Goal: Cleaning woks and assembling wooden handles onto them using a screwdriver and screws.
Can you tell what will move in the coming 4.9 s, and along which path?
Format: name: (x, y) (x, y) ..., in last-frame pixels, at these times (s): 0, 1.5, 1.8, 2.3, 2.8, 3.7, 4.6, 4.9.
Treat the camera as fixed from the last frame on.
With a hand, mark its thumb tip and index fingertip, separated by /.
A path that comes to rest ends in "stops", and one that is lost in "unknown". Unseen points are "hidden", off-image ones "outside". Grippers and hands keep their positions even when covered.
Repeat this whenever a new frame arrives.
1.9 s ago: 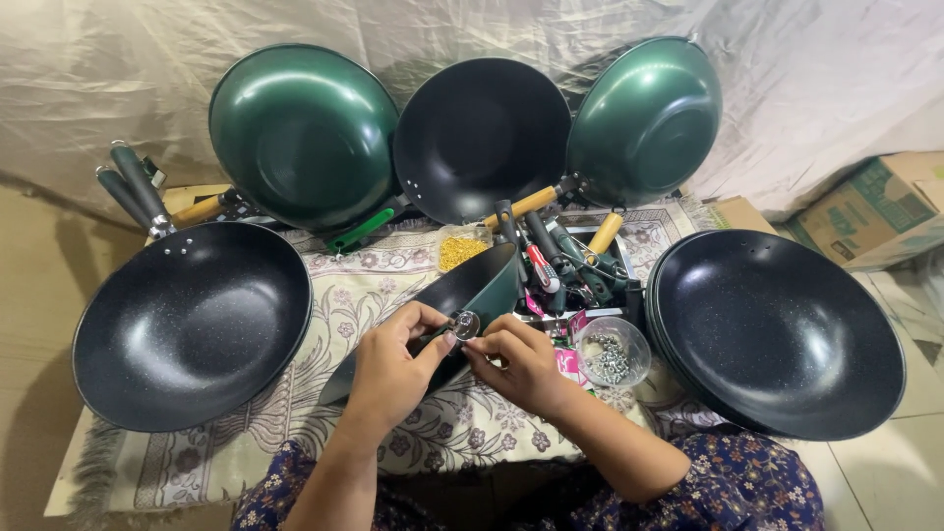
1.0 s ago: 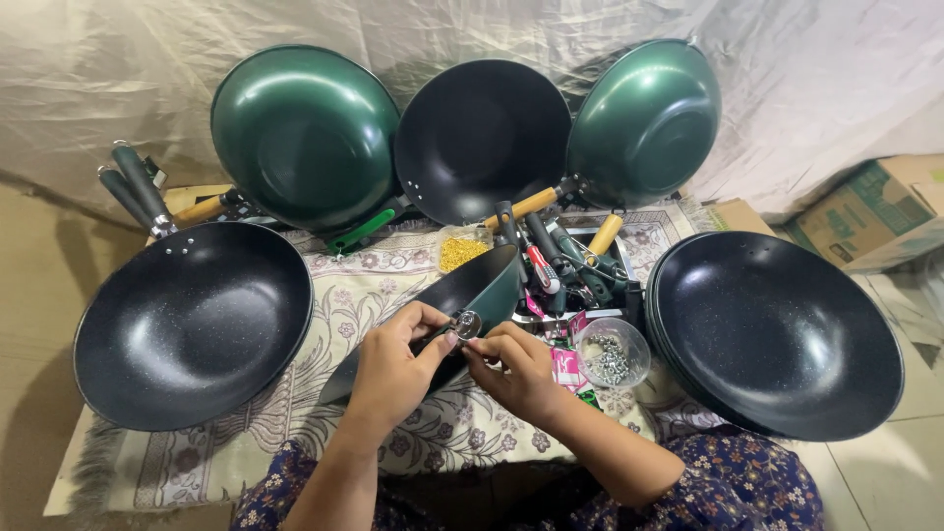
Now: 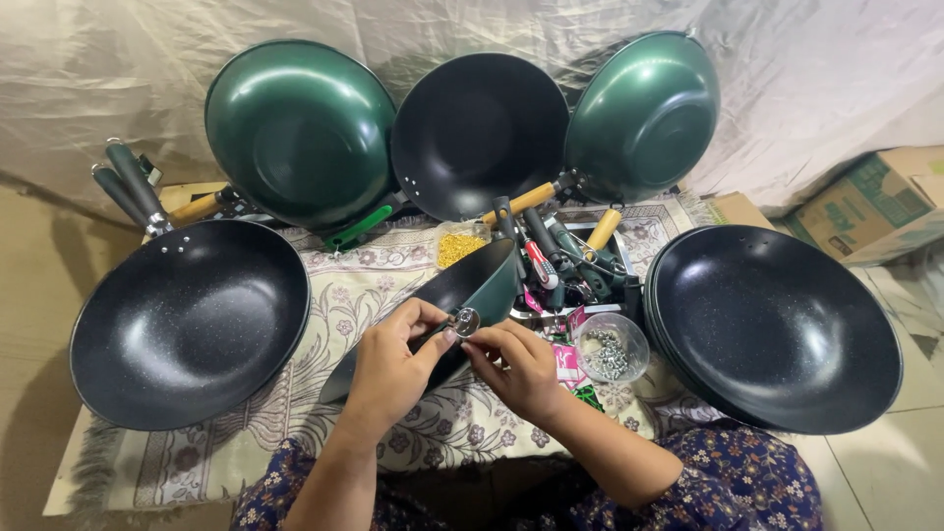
green wok with black interior and metal handle socket: (438, 313) (441, 312) (441, 314) (433, 326) (434, 341) (423, 345) stops
left hand: (452, 333)/(451, 323) (455, 330)/(453, 324) (456, 333)/(454, 327) (471, 347)/(471, 336) (495, 375)/(501, 361) (523, 381)/(520, 361) (582, 345)/(579, 348) (590, 328)/(586, 335)
right hand: (463, 340)/(466, 338) (470, 339)/(474, 337) (469, 342)/(477, 340) (513, 292)/(510, 314) (517, 306)/(539, 320) (524, 317)/(530, 323) (601, 347)/(597, 344) (603, 337)/(600, 341)

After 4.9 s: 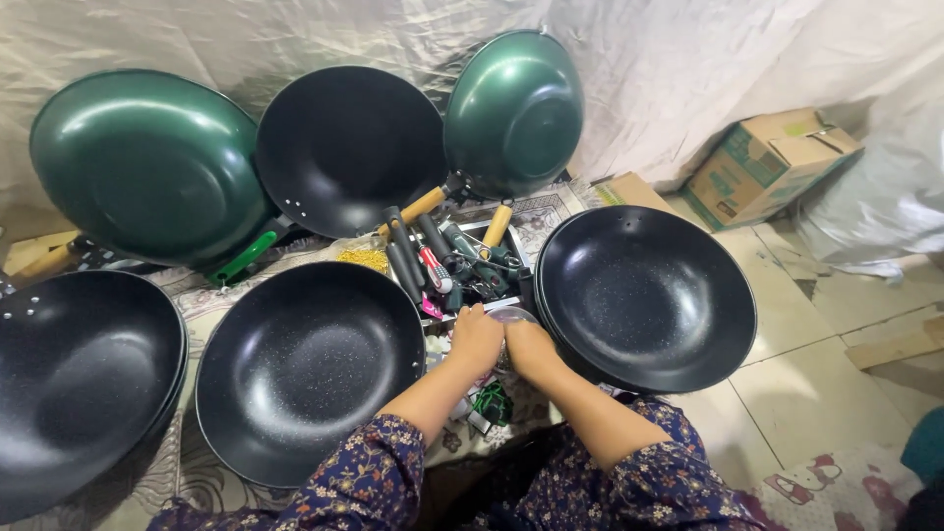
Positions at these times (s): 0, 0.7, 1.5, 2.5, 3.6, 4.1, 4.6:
left hand: (497, 328)/(494, 334) (496, 334)/(494, 345) (496, 333)/(495, 347) (496, 330)/(496, 344) (406, 354)/(405, 349) (397, 350)/(396, 355) (393, 355)/(396, 359)
right hand: (503, 336)/(503, 340) (499, 329)/(495, 337) (499, 329)/(496, 336) (503, 327)/(499, 334) (409, 345)/(414, 342) (399, 354)/(398, 349) (396, 358)/(392, 355)

